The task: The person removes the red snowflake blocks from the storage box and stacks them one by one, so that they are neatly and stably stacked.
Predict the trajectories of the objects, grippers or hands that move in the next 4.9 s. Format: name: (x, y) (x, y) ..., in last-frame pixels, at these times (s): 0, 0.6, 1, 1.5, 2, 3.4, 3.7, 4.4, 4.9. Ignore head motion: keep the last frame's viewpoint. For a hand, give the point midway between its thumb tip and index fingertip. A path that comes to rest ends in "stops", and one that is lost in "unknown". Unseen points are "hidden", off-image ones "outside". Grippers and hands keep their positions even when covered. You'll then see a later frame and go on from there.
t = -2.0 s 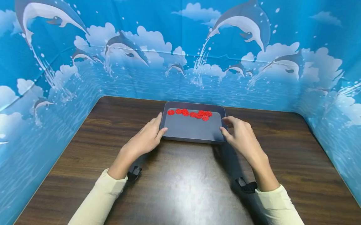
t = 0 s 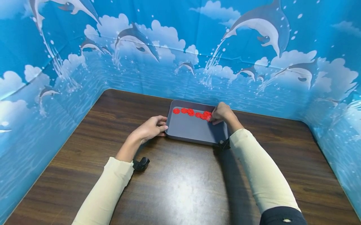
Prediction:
red snowflake block: (208, 117) (214, 118) (229, 114) (244, 126) (243, 129) hidden hidden hidden hidden
right hand: (206, 119) (211, 116) (226, 114) (242, 125) (241, 127) (211, 113) (209, 118) (206, 119) (206, 118)

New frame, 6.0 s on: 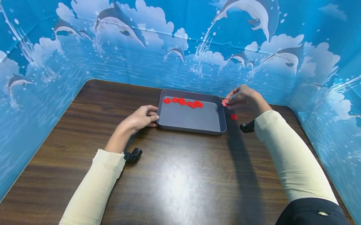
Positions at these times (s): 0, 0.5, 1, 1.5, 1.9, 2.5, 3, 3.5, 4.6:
red snowflake block: (225, 103) (233, 114) (233, 116) stops
right hand: (222, 102) (230, 111) (230, 114) (231, 113) (226, 105) (206, 102) (194, 104) (193, 106) (200, 105)

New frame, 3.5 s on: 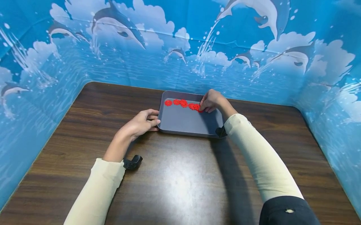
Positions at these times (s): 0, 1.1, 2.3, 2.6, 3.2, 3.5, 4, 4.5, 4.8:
red snowflake block: (200, 109) (206, 109) (237, 110) (239, 115) (239, 118) stops
right hand: (195, 108) (202, 107) (235, 109) (237, 113) (238, 115) (236, 115) (234, 109) (222, 102) (211, 101)

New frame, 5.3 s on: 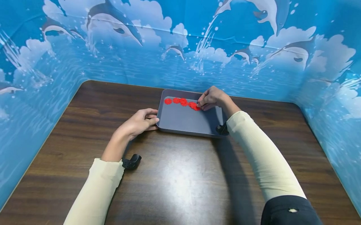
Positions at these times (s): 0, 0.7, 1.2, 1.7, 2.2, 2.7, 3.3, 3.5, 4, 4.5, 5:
red snowflake block: (197, 108) (196, 107) (197, 105) (206, 102) (222, 101) (237, 109) (238, 114) stops
right hand: (193, 103) (192, 106) (195, 104) (204, 101) (220, 100) (234, 107) (236, 113) (236, 112) (234, 111) (224, 102) (204, 101)

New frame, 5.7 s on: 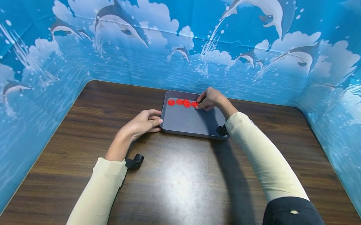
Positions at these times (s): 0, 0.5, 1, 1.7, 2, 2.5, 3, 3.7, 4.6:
red snowflake block: (196, 105) (195, 106) (196, 105) (215, 101) (223, 101) (238, 107) (242, 115) stops
right hand: (193, 106) (193, 107) (195, 104) (212, 99) (220, 99) (235, 105) (240, 114) (240, 114) (214, 102)

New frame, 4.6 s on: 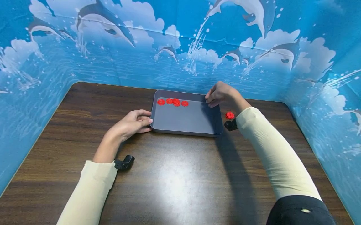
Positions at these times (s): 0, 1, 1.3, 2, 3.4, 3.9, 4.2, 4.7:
red snowflake block: (185, 104) (184, 107) (184, 108) (190, 106) (209, 106) (205, 107) (206, 106) (216, 102)
right hand: (203, 101) (181, 107) (181, 108) (188, 104) (204, 104) (202, 108) (203, 105) (214, 101)

